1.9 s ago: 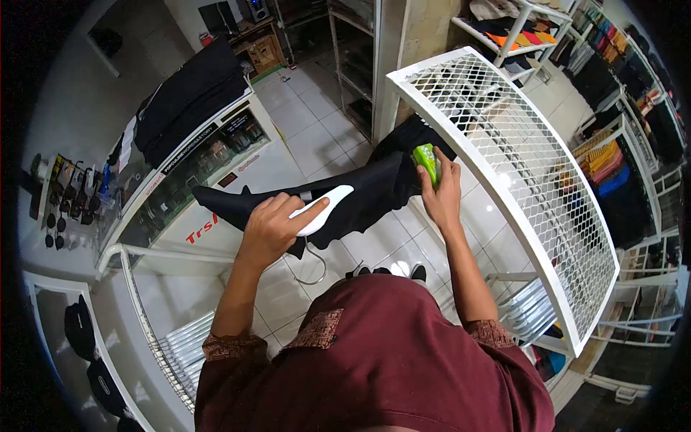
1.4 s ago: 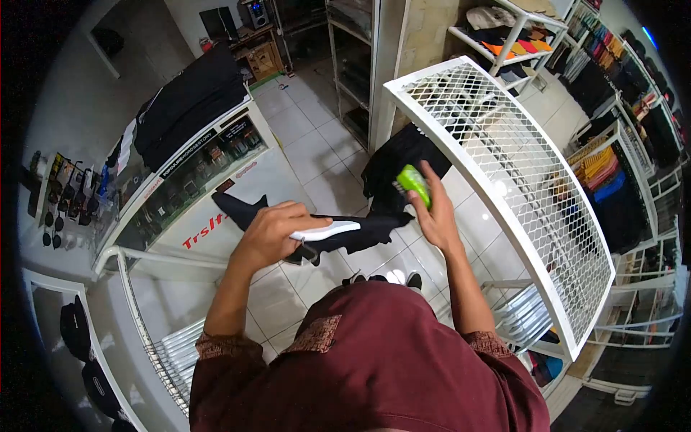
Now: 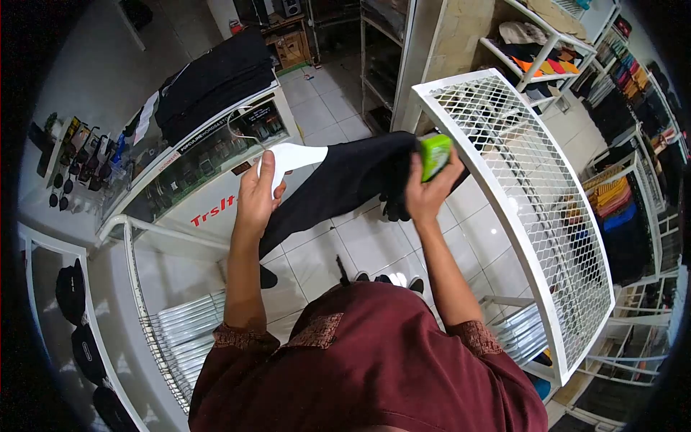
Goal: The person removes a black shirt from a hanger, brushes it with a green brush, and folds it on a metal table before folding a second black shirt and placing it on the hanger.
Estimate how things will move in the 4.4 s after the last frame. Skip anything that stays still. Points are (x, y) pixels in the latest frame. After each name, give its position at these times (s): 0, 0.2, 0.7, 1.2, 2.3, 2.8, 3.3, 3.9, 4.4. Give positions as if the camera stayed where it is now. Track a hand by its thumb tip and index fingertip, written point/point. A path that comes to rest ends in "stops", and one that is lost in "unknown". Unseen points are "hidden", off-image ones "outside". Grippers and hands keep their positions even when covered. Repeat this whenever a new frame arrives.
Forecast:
green brush: (434, 154) (356, 170) (390, 167) (408, 167) (436, 158) (439, 152) (425, 156) (471, 227) (571, 343)
white hanger: (289, 159) (307, 157) (312, 163) (314, 164) (300, 187) (314, 204) (325, 213) (386, 255) (497, 338)
black shirt: (337, 184) (336, 198) (338, 211) (345, 210) (342, 199) (357, 197) (330, 193) (378, 234) (482, 358)
left hand: (266, 146)/(289, 168) (285, 145)/(305, 168) (293, 154)/(310, 175) (294, 155)/(312, 169) (301, 194)/(301, 178) (293, 212)/(314, 185) (305, 214)/(327, 195) (358, 251)/(398, 239) (486, 341)/(506, 336)
right hand: (415, 155)/(448, 144) (353, 191)/(373, 151) (377, 180)/(410, 151) (393, 177)/(429, 153) (424, 165)/(449, 146) (432, 160)/(451, 140) (416, 167)/(435, 142) (463, 242)/(479, 213) (566, 347)/(578, 346)

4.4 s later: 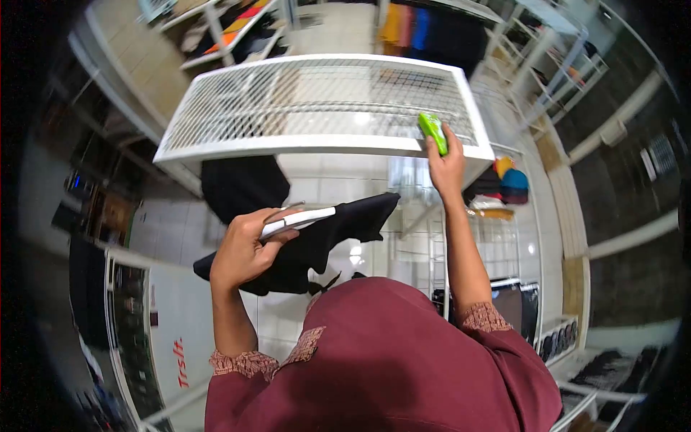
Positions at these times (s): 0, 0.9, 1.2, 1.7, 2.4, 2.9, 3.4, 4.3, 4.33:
green brush: (433, 132) (461, 126) stops
white hanger: (294, 221) (266, 221) (256, 207) (241, 178) hidden hidden hidden hidden hidden
black shirt: (308, 246) (287, 247) (272, 224) (248, 215) (223, 188) (224, 188) (210, 188) (164, 241) (164, 241)
left hand: (290, 233)/(298, 212) (268, 222)/(261, 222) (263, 214)/(260, 208) (248, 185)/(242, 179) (225, 196)/(222, 189) (225, 201)/(220, 189) (215, 215)/(209, 200) (85, 292)/(77, 291) (86, 293)/(77, 291)
right hand: (430, 140)/(444, 125) (317, 204)/(316, 191) (280, 267)/(281, 258) (251, 246)/(258, 236) (234, 194)/(245, 183) (229, 185)/(237, 169) (221, 197)/(225, 175) (85, 247)/(91, 240) (84, 248)/(90, 240)

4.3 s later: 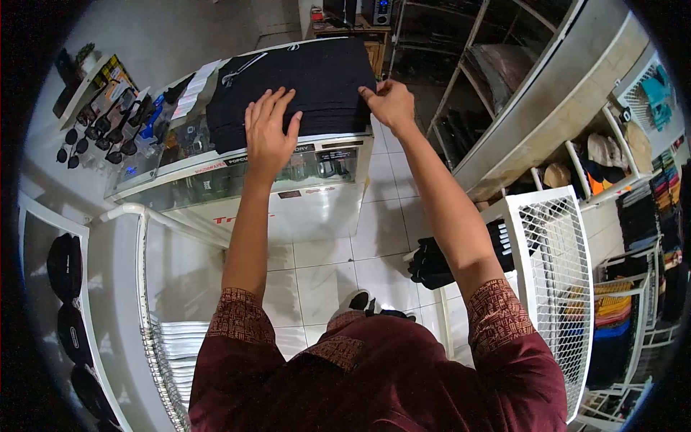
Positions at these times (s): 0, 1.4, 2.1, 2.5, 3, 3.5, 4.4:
black T-shirt with oval logo: (297, 84) (309, 118) (293, 129) (452, 178) (558, 321) (560, 350) (551, 352)
left hand: (296, 112)/(290, 91) (247, 143)/(254, 132) (240, 161)/(244, 154) (409, 146)/(413, 133) (567, 282)/(566, 279) (585, 311)/(581, 294) (574, 309)/(571, 305)
right hand: (363, 88)/(375, 94) (366, 117)/(405, 91) (317, 100)/(331, 80) (509, 209)/(510, 200) (567, 356)/(572, 350) (568, 377)/(566, 385) (570, 379)/(564, 380)

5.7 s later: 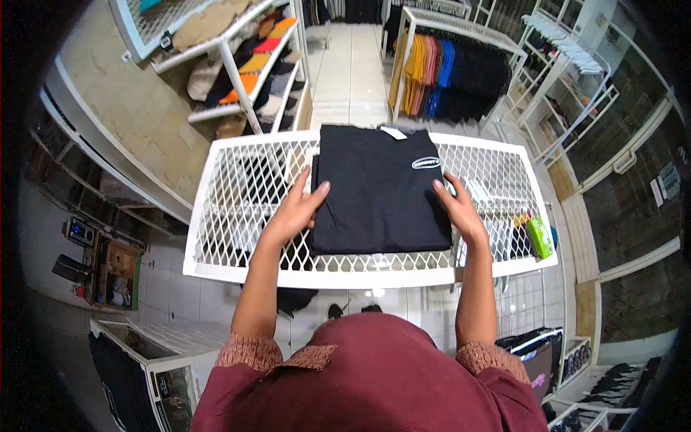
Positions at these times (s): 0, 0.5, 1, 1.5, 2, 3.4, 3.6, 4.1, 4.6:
black T-shirt with oval logo: (381, 191) (382, 179) (378, 173) (377, 175) (374, 174) (391, 249) (391, 238) (370, 224) (371, 223)
left hand: (329, 189)/(309, 172) (331, 162)/(311, 117) (328, 210)/(301, 176) (325, 218)/(316, 215) (320, 211)/(315, 209) (451, 207)/(432, 194) (442, 179)/(429, 171) (374, 157)/(375, 159) (375, 157)/(381, 155)
right hand: (434, 182)/(444, 175) (435, 170)/(454, 128) (436, 203)/(454, 182) (434, 206)/(451, 186) (439, 201)/(450, 181) (431, 297)/(447, 285) (423, 295)/(435, 288) (396, 278)/(394, 264) (381, 135)/(381, 136)

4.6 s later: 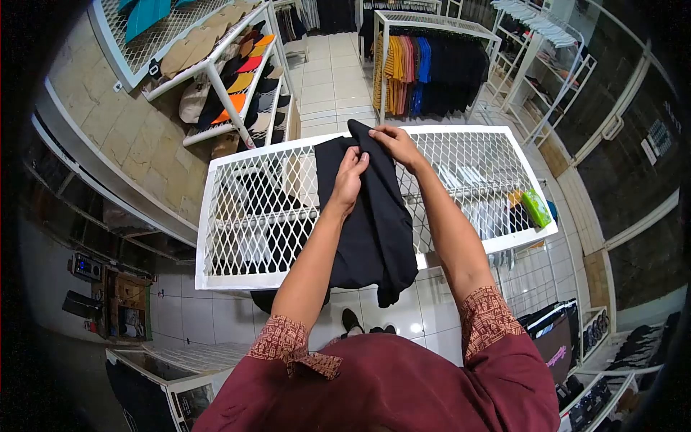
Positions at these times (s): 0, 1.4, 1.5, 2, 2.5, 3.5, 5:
black T-shirt with oval logo: (370, 216) (356, 201) (356, 203) (359, 209) (378, 217) (389, 202) (336, 213)
left hand: (365, 152)/(371, 150) (299, 218)/(286, 223) (302, 249)/(291, 256) (305, 260)/(299, 263) (282, 256)/(280, 259) (324, 275)/(313, 271) (229, 148)/(219, 142)
right hand: (369, 133)/(369, 134) (436, 167)/(443, 167) (436, 202)/(443, 208) (416, 206)/(423, 211) (487, 180)/(495, 182) (305, 126)/(314, 129) (363, 135)/(375, 139)

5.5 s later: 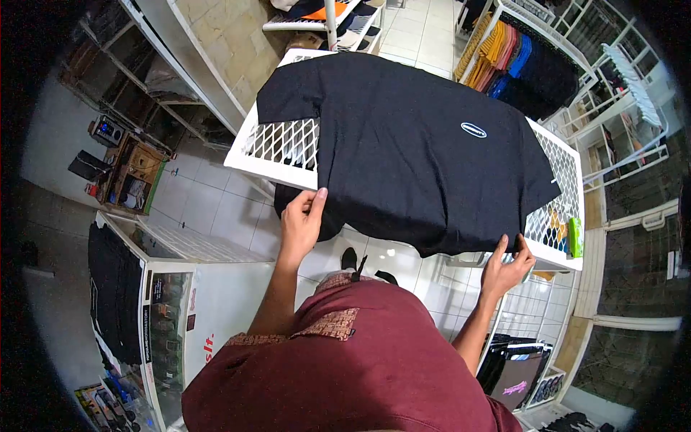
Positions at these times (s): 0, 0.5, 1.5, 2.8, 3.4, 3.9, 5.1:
black T-shirt with oval logo: (410, 151) (431, 172) (419, 179) (430, 165) (431, 120) (414, 151) (427, 166)
left hand: (323, 191)/(319, 203) (313, 189)/(314, 192) (306, 193)/(318, 186) (312, 126)/(312, 123) outside (351, 70)/(346, 77) (287, 178)/(291, 175)
right hand: (507, 237)/(520, 235) (522, 232)/(525, 234) (520, 238)/(525, 231) (531, 187)/(540, 176) (567, 70)/(584, 76) (513, 123)/(531, 125) (517, 248)/(535, 229)

